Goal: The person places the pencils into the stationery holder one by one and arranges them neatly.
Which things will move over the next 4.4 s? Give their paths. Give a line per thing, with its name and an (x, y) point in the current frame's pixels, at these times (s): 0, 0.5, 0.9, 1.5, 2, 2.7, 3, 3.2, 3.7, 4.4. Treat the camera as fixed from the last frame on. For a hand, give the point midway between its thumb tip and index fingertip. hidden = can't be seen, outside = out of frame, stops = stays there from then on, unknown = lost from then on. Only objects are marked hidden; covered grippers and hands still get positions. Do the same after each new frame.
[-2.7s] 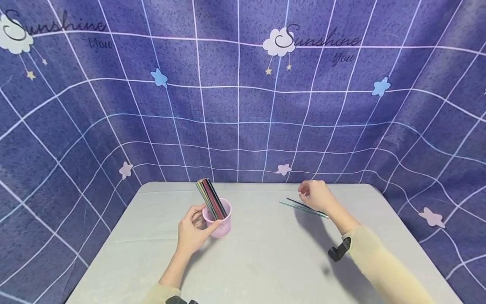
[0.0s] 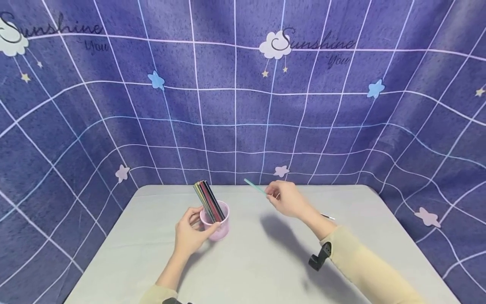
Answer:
teal green pencil: (263, 191) (256, 190) (239, 183) (227, 182) (217, 196) (213, 198) stops
right hand: (262, 196) (253, 194) (238, 188) (223, 183) (214, 196) (210, 202) (210, 204) (210, 203) (223, 194) (274, 184)

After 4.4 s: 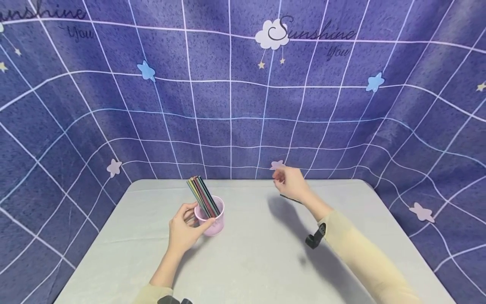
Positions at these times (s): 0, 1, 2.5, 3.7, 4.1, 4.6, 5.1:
dark navy pencil: (302, 203) (303, 204) (295, 192) (251, 168) (227, 184) (215, 192) (209, 196)
right hand: (270, 179) (297, 199) (292, 192) (245, 170) (223, 184) (211, 191) (206, 195)

